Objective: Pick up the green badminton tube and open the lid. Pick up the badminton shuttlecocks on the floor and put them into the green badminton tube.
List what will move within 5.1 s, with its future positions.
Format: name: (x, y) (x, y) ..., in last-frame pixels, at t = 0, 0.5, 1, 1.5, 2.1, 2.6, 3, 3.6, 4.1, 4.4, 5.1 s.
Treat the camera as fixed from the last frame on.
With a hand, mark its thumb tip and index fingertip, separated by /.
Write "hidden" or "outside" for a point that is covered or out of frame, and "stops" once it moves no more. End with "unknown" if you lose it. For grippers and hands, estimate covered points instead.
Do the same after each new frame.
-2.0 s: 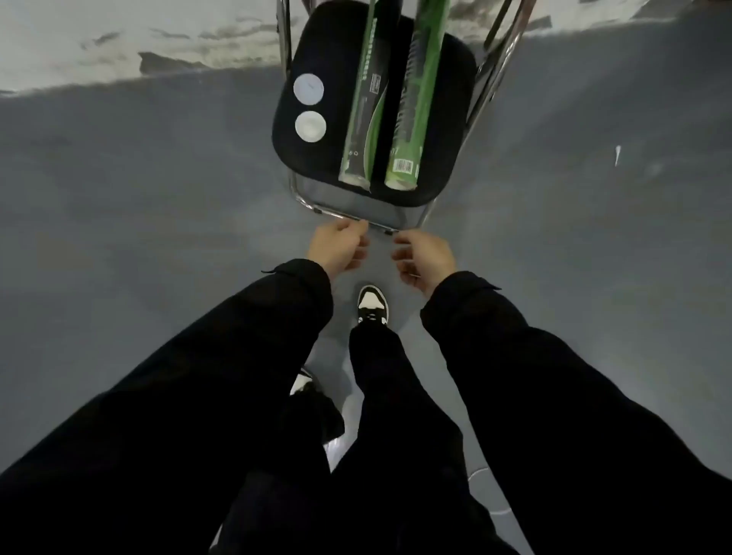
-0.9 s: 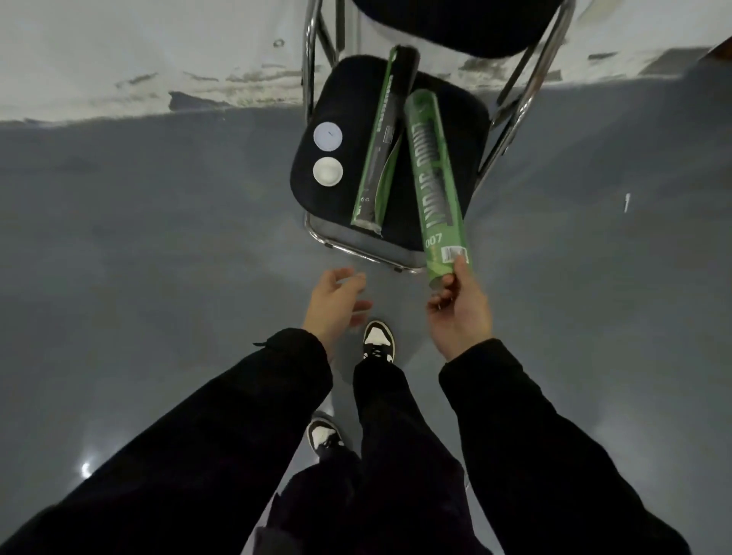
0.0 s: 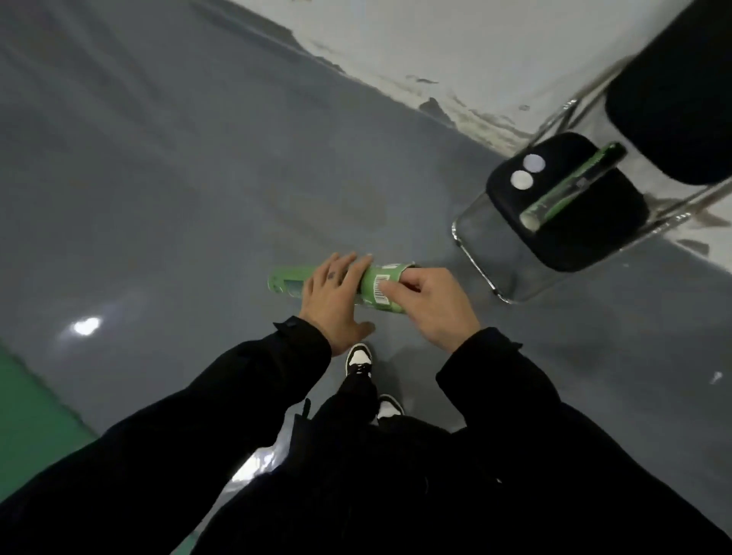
green badminton tube: (341, 284) outside outside hidden hidden outside outside outside outside outside outside
left hand: (373, 327)/(366, 259) outside outside outside unknown
right hand: (381, 283)/(397, 305) outside/(25, 538) outside outside unknown

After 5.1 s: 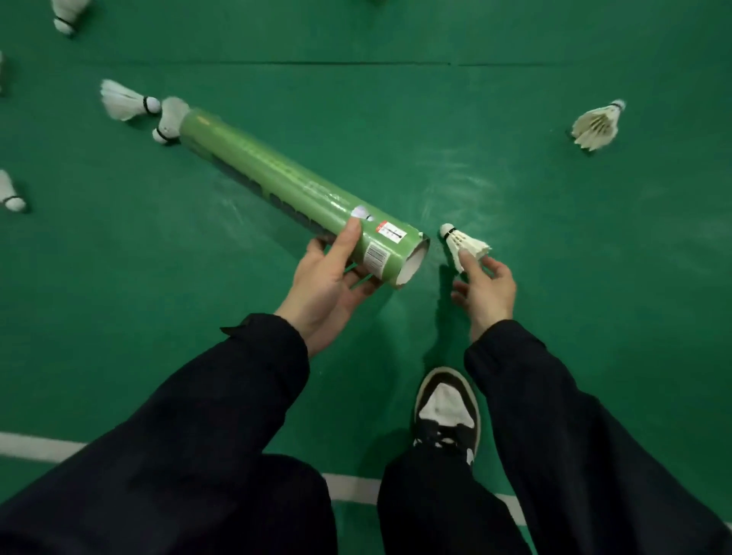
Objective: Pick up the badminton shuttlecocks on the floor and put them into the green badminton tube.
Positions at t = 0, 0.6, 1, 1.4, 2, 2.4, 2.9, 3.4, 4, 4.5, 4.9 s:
green badminton tube: (302, 195) (279, 226) (276, 168) (475, 57) outside outside outside outside outside outside outside
white feather shuttlecock: (464, 245) (406, 255) hidden hidden hidden hidden hidden hidden hidden hidden hidden
white feather shuttlecock: (598, 125) (598, 125) (598, 125) (598, 125) (594, 124) (546, 7) outside hidden hidden hidden hidden
left hand: (356, 225)/(353, 231) (324, 231)/(353, 228) (357, 191)/(406, 195) (561, 74)/(531, 111) outside/(526, 4) outside outside outside outside outside outside
right hand: (462, 258)/(477, 260) (395, 306)/(380, 279) (428, 334)/(415, 287) (559, 177)/(559, 142) (608, 102)/(616, 90) outside outside (289, 5)/outside outside outside outside

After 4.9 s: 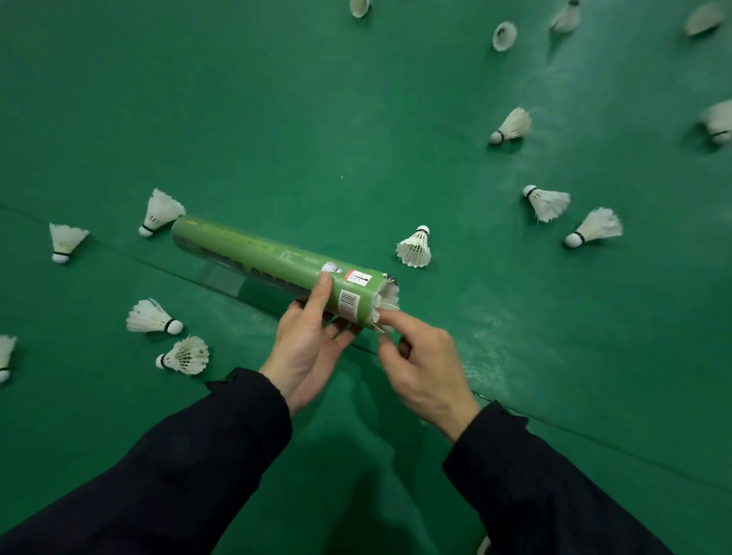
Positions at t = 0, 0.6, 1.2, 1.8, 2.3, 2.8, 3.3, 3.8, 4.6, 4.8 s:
green badminton tube: (281, 270) (284, 277) (273, 283) (265, 287) (129, 289) outside outside outside outside outside
white feather shuttlecock: (415, 247) (415, 247) (412, 255) (359, 296) hidden hidden hidden hidden hidden hidden
white feather shuttlecock: (185, 356) (185, 356) (185, 356) (185, 356) (185, 356) (185, 356) (164, 351) (121, 350) hidden hidden
white feather shuttlecock: (152, 318) (152, 318) (152, 318) (152, 318) (152, 318) (152, 318) (152, 318) (152, 318) (151, 320) (174, 322)
left hand: (326, 277)/(336, 284) (326, 286)/(340, 294) (310, 288)/(320, 294) (300, 284)/(328, 283) (174, 292)/(217, 290) outside/(33, 353) outside/(38, 407) (27, 387)/(73, 375) outside/(19, 396) outside/(34, 400)
right hand: (382, 338)/(367, 316) (342, 336)/(339, 340) (421, 260)/(420, 249) (357, 316)/(356, 306) (241, 347)/(224, 347) (156, 363)/(146, 361) (153, 357)/(157, 342) (105, 401)/(78, 391) (113, 327)/(97, 312) (151, 329)/(108, 308)

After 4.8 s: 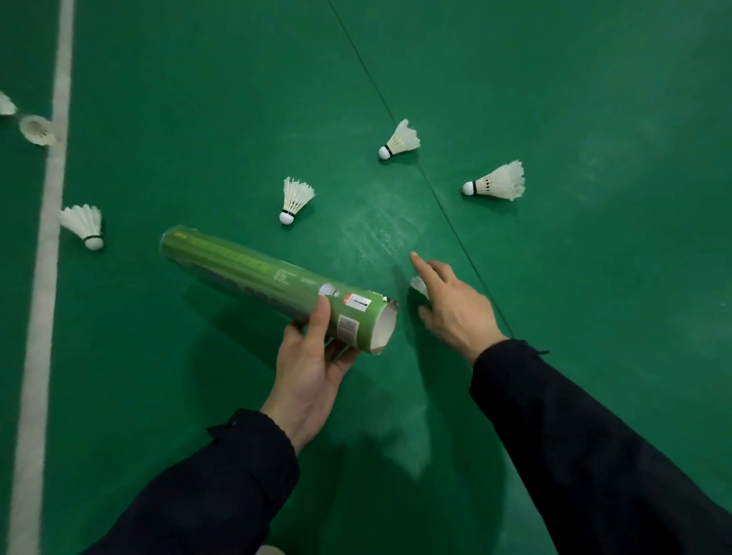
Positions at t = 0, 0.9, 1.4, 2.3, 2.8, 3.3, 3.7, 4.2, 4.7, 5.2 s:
green badminton tube: (278, 287) (309, 303) (273, 299) (132, 225) (102, 263) (75, 258) (171, 209) (370, 112) (401, 123) (366, 132)
white feather shuttlecock: (295, 199) (295, 199) (295, 199) (295, 199) (257, 198) hidden hidden hidden hidden hidden
white feather shuttlecock: (498, 182) (498, 182) (498, 182) (498, 182) (498, 182) (498, 182) (498, 182) (498, 182) (498, 182) (524, 163)
left hand: (323, 301)/(332, 297) (358, 318)/(369, 317) (318, 316)/(339, 312) (182, 220)/(203, 237) (146, 250)/(169, 253) (124, 250)/(159, 260) (215, 210)/(243, 222) (422, 129)/(416, 156) (441, 147)/(437, 167) (405, 136)/(410, 158)
right hand: (432, 302)/(418, 253) (392, 401)/(374, 367) (363, 414)/(356, 349) (288, 218)/(289, 207) (261, 208)/(259, 198) (197, 307)/(176, 297) (244, 250)/(243, 254) (430, 180)/(419, 185) (535, 167)/(540, 161) (526, 168)/(531, 160)

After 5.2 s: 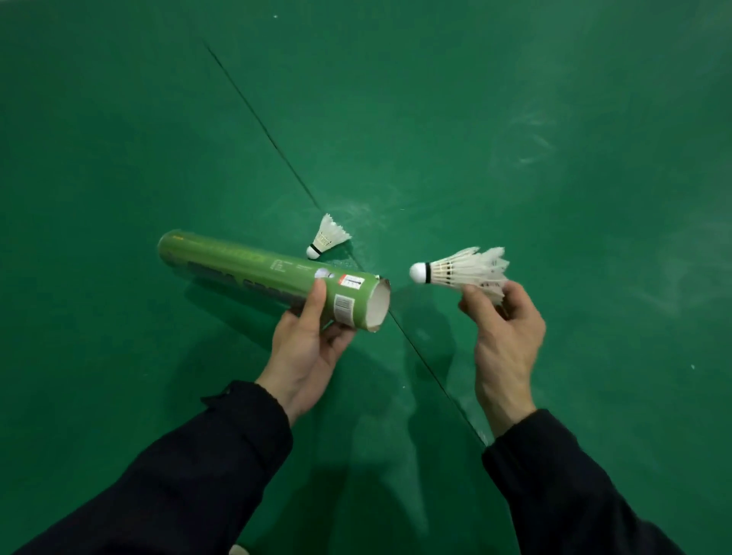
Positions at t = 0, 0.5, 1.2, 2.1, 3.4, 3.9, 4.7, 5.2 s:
green badminton tube: (273, 279) (292, 276) (293, 274) (266, 280) (105, 291) (124, 278) outside outside
white feather shuttlecock: (463, 271) (418, 303) hidden hidden hidden hidden hidden hidden
white feather shuttlecock: (328, 236) (328, 236) (328, 236) (328, 236) (307, 240) hidden hidden hidden
left hand: (320, 282)/(336, 287) (344, 284)/(360, 286) (345, 282)/(357, 286) (316, 299)/(327, 301) (149, 282)/(180, 281) (171, 278)/(202, 282) outside outside
right hand: (466, 292)/(471, 285) (405, 333)/(393, 319) (384, 339)/(379, 327) (361, 349)/(352, 337) (304, 249)/(304, 250) (221, 335)/(224, 329) outside outside

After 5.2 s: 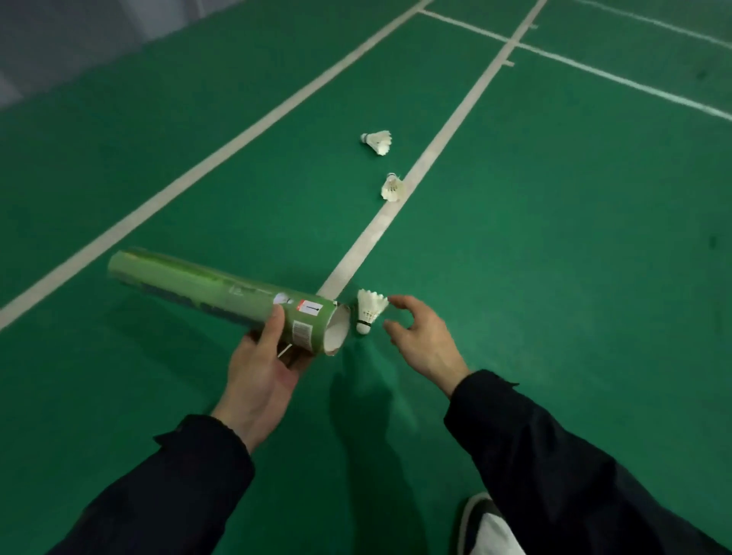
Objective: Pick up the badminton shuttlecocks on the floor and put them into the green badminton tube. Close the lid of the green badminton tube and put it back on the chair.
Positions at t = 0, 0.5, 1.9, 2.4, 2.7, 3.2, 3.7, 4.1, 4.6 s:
green badminton tube: (229, 300) (221, 309) (287, 302) (328, 345) (327, 350) (340, 308) (417, 262) (418, 228) (399, 209)
white feather shuttlecock: (369, 310) (355, 306) hidden hidden hidden hidden hidden hidden hidden
left hand: (277, 310)/(293, 307) (262, 308)/(276, 311) (242, 291)/(228, 309) (148, 303)/(175, 304) (155, 309)/(183, 309) (281, 279)/(283, 281) (390, 237)/(391, 253) (389, 203)/(396, 219) (281, 156)/(296, 160)
right hand: (386, 322)/(389, 297) (369, 322)/(374, 317) (370, 330)/(356, 331) (418, 371)/(406, 371) (410, 373)/(400, 361) (451, 326)/(439, 328) (517, 291)/(488, 298) (499, 251)/(478, 249) (471, 217)/(462, 234)

